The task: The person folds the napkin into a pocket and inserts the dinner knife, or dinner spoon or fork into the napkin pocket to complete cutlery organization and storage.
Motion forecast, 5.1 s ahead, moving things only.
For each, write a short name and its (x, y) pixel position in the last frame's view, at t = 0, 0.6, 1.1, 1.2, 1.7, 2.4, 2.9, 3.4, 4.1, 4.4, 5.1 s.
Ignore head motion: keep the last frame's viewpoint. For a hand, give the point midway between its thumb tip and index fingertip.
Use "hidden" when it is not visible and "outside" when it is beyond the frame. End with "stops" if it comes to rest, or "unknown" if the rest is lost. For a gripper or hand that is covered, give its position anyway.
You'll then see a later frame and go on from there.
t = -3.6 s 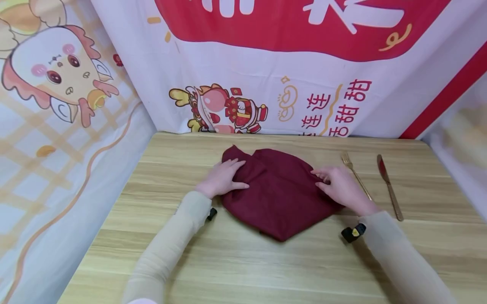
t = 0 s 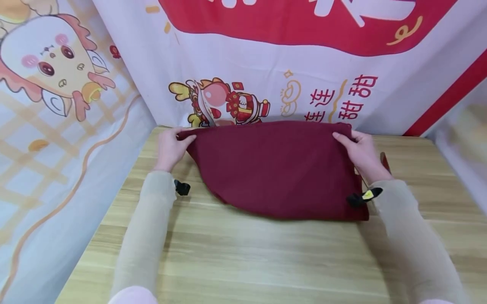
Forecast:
burgundy cloth napkin: (275, 169) (274, 180) (277, 181) (277, 181) (286, 183) (285, 198) (277, 193) (277, 191) (280, 190) (281, 190) (270, 198)
left hand: (191, 136) (189, 157) (218, 193) (222, 196) (213, 165) (234, 191) (230, 189) (204, 189) (225, 178) (220, 180) (197, 185)

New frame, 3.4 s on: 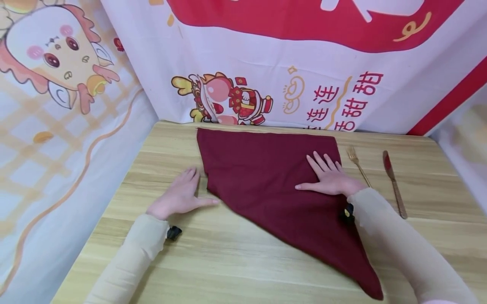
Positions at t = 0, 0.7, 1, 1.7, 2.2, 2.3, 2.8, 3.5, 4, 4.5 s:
burgundy cloth napkin: (278, 187) (281, 187) (281, 187) (271, 194) (270, 194) (270, 194) (269, 194) (274, 194) (274, 193) (274, 190)
left hand: (205, 184) (227, 174) (221, 175) (199, 180) (215, 161) (212, 157) (214, 156) (261, 198) unknown

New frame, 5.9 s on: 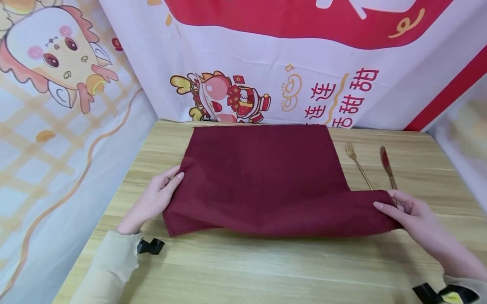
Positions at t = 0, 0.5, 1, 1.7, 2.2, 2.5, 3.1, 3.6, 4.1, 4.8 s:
burgundy cloth napkin: (266, 187) (266, 199) (267, 201) (272, 205) stops
left hand: (182, 169) (183, 197) (182, 194) (186, 188) (216, 191) (219, 202) unknown
right hand: (370, 200) (364, 237) (363, 235) (361, 224) (331, 200) (314, 207) (313, 206) (316, 182) (318, 159) (329, 144)

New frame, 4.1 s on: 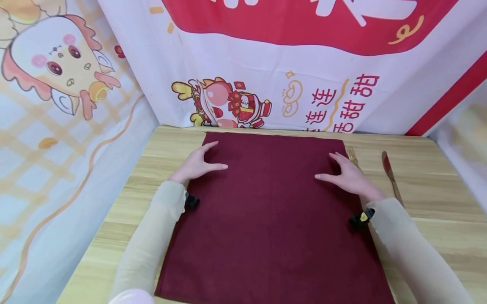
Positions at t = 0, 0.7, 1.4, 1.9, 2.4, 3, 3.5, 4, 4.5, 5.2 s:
burgundy cloth napkin: (272, 208) (272, 208) (273, 208) (272, 208) (273, 206) (273, 205) (272, 199) (272, 185) (272, 172) (272, 174)
left hand: (219, 154) (218, 146) (203, 135) (207, 135) (203, 130) (197, 129) (193, 123) (189, 111) (183, 96) (185, 115)
right hand: (320, 164) (330, 149) (330, 138) (335, 137) (339, 135) (348, 132) (351, 124) (358, 111) (370, 93) (362, 113)

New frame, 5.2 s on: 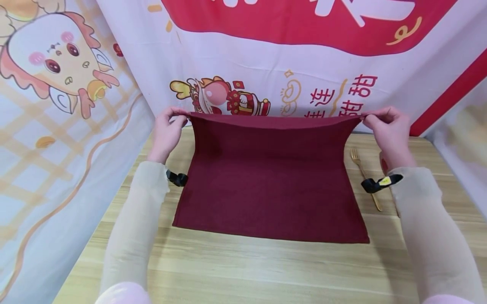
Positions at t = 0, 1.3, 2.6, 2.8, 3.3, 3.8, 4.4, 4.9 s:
burgundy cloth napkin: (270, 173) (271, 186) (271, 194) (271, 196) (272, 201) (270, 201) (269, 200) (269, 196)
left hand: (184, 114) (190, 169) (173, 212) (171, 215) (173, 219) (182, 181) (189, 158) (189, 149)
right hand: (360, 114) (347, 173) (365, 225) (369, 229) (363, 239) (352, 207) (343, 174) (342, 161)

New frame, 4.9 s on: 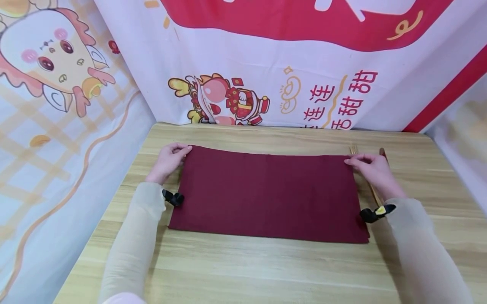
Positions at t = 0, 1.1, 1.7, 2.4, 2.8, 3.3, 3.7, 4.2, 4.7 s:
burgundy cloth napkin: (269, 194) (253, 191) (252, 190) stops
left hand: (188, 148) (174, 150) (200, 139) (261, 149) (296, 151) (319, 150) (322, 150) (317, 154) (322, 152)
right hand: (342, 158) (325, 157) (324, 154) (335, 169) (339, 183) (341, 206) (340, 217) (335, 225) (336, 227)

